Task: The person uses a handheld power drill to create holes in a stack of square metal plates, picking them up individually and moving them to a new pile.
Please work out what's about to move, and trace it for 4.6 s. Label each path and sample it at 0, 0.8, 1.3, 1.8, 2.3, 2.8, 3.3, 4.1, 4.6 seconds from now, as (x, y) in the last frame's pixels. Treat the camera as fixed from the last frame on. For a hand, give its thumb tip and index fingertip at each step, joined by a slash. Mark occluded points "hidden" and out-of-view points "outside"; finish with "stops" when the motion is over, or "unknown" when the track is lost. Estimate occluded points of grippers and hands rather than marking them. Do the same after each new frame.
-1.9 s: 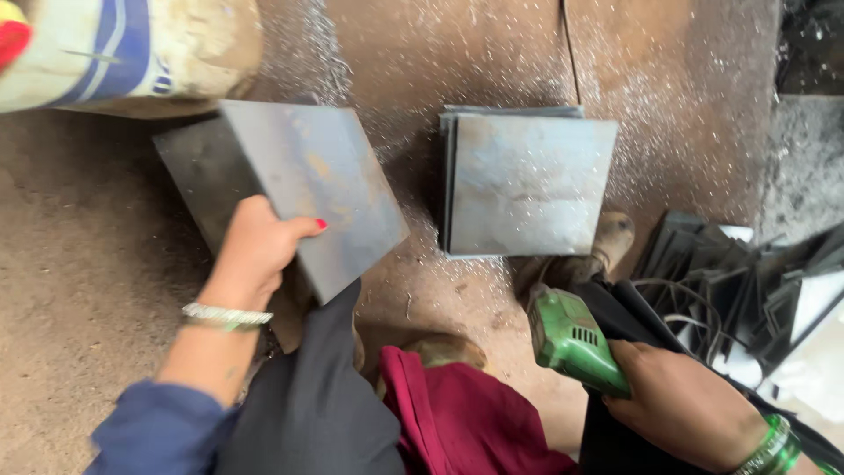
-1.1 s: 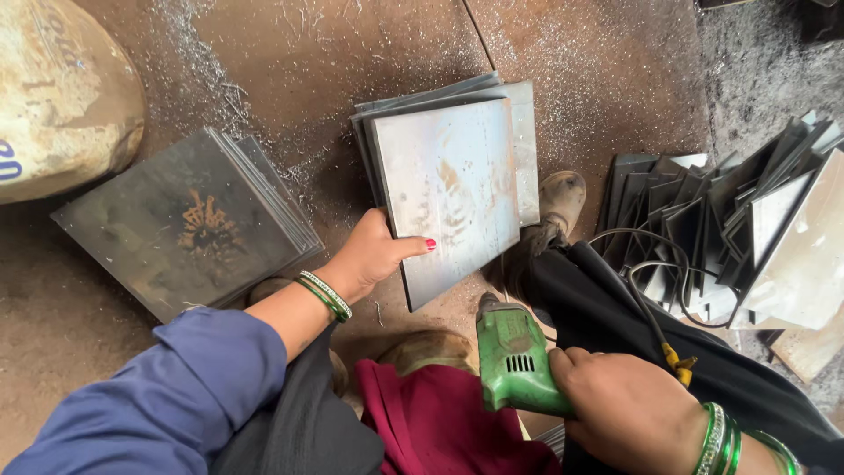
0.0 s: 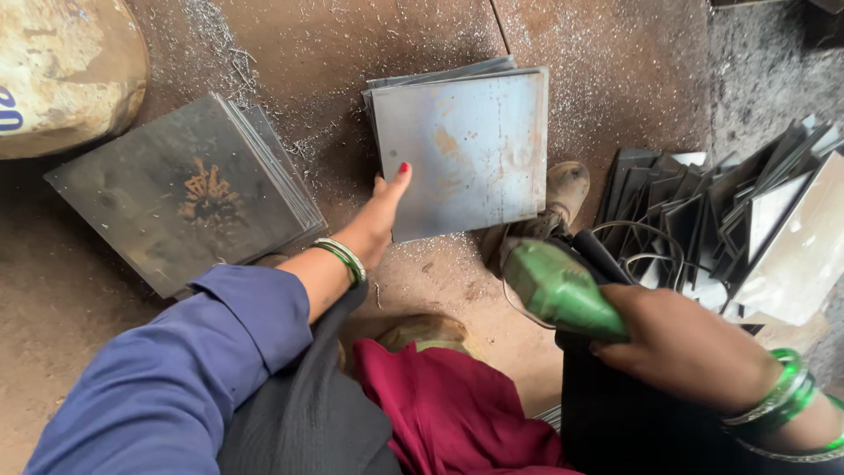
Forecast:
square steel plate: (460, 154) (431, 215) stops
green power drill: (561, 290) (604, 211) (509, 160) (526, 157) (557, 143) (563, 136) (562, 138) (551, 135) (549, 139)
left hand: (401, 169)/(371, 178) (416, 171)/(378, 153) (445, 205)/(426, 155) (372, 94)/(378, 89) (433, 54)/(443, 53) (402, 27)/(413, 22) (434, 29)/(448, 32) (440, 38)/(460, 38) (460, 29)/(484, 39)
right hand: (599, 350)/(605, 316) (619, 272)/(615, 267) (502, 201)/(507, 204) (520, 191)/(521, 184) (558, 184)/(556, 170) (565, 169)/(557, 164) (564, 170)/(555, 163) (552, 165)/(547, 162) (558, 143)/(551, 144)

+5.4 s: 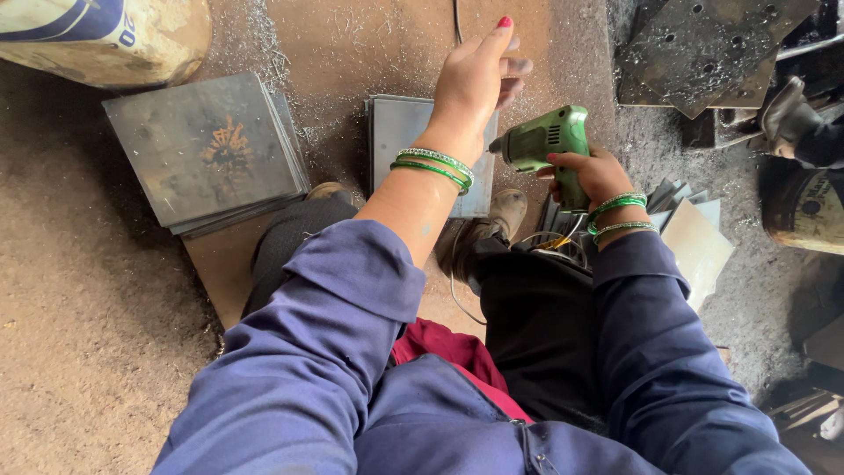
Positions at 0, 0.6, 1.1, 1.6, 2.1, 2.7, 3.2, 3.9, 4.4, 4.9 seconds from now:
green power drill: (550, 140) (550, 140) (548, 141) (548, 144) (546, 144) (537, 143) (530, 144) (523, 154) stops
left hand: (503, 27)/(519, 45) (506, 29)/(521, 45) (508, 29)/(522, 47) (511, 31)/(523, 49) (510, 30)/(523, 47) (518, 40)/(526, 61) (564, 151)/(513, 119) (556, 157)/(548, 153) (562, 160)/(554, 152) (562, 161)/(554, 157)
right hand: (554, 156)/(553, 151) (552, 156)/(549, 150) (551, 158)/(548, 152) (549, 161)/(547, 158) (548, 162)/(546, 159) (536, 162)/(543, 150) (513, 182)/(533, 159) (512, 199)/(542, 177) stops

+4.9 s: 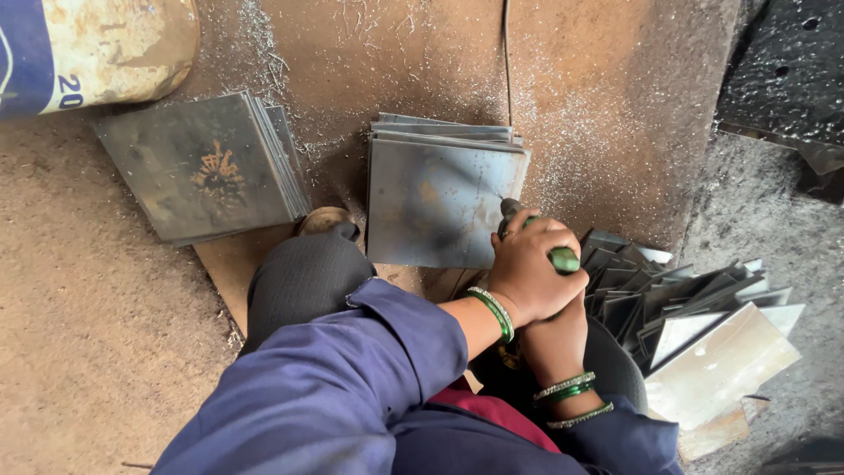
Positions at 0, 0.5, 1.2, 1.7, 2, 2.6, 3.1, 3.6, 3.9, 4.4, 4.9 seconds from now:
green power drill: (541, 240) (539, 234) (544, 226) (549, 224) (544, 220) stops
left hand: (578, 270)/(571, 263) (582, 266)/(575, 253) (592, 272)/(572, 218) (590, 263)/(574, 217) (586, 259)/(570, 215) (590, 262)/(572, 217) (584, 262)/(568, 215) stops
right hand: (519, 292)/(554, 269) (525, 283)/(562, 254) (559, 272)/(568, 248) (565, 266)/(573, 247) (565, 269)/(572, 249) (562, 265)/(570, 244) (564, 262)/(572, 240) (561, 256)/(569, 232) (557, 250)/(563, 226) (555, 250)/(561, 225) (551, 253)/(557, 228)

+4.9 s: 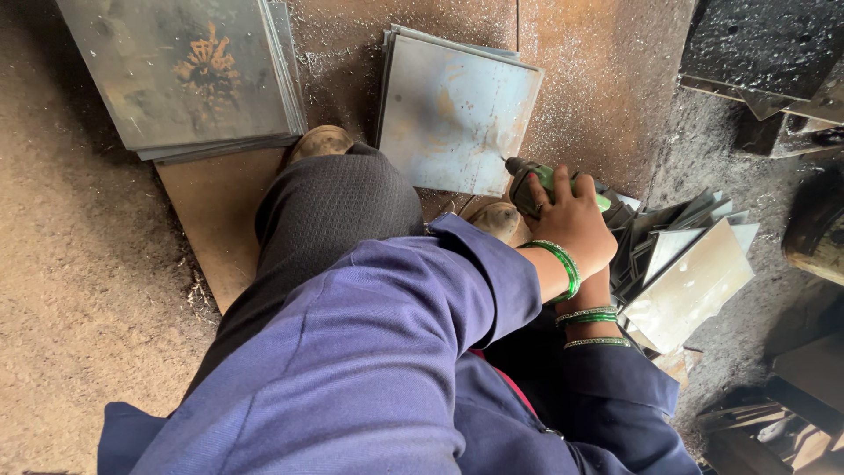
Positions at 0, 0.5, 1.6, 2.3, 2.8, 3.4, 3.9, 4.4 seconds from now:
left hand: (596, 229)/(581, 185) (594, 226)/(580, 181) (596, 220)/(585, 176) (598, 222)/(588, 175) (599, 220)/(586, 168) (592, 206)/(569, 155) (582, 206)/(572, 162) (584, 205)/(581, 158)
right hand: (552, 220)/(560, 196) (551, 222)/(560, 198) (544, 225)/(554, 201) (540, 224)/(558, 196) (549, 221)/(569, 197) (532, 211)/(562, 198) (522, 214)/(559, 196) (518, 217)/(559, 195)

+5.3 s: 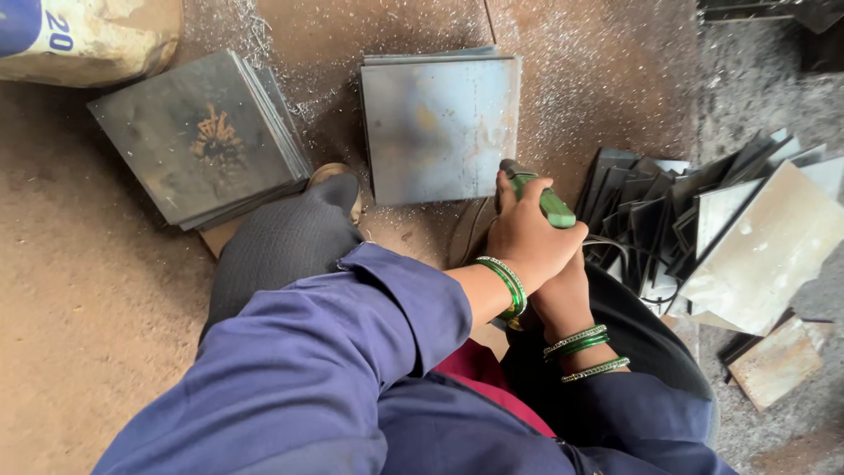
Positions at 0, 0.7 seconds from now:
green power drill: (541, 201) (523, 171)
left hand: (579, 226)/(548, 177) (574, 201)/(535, 152)
right hand: (513, 248)/(541, 219) (534, 228)/(536, 212)

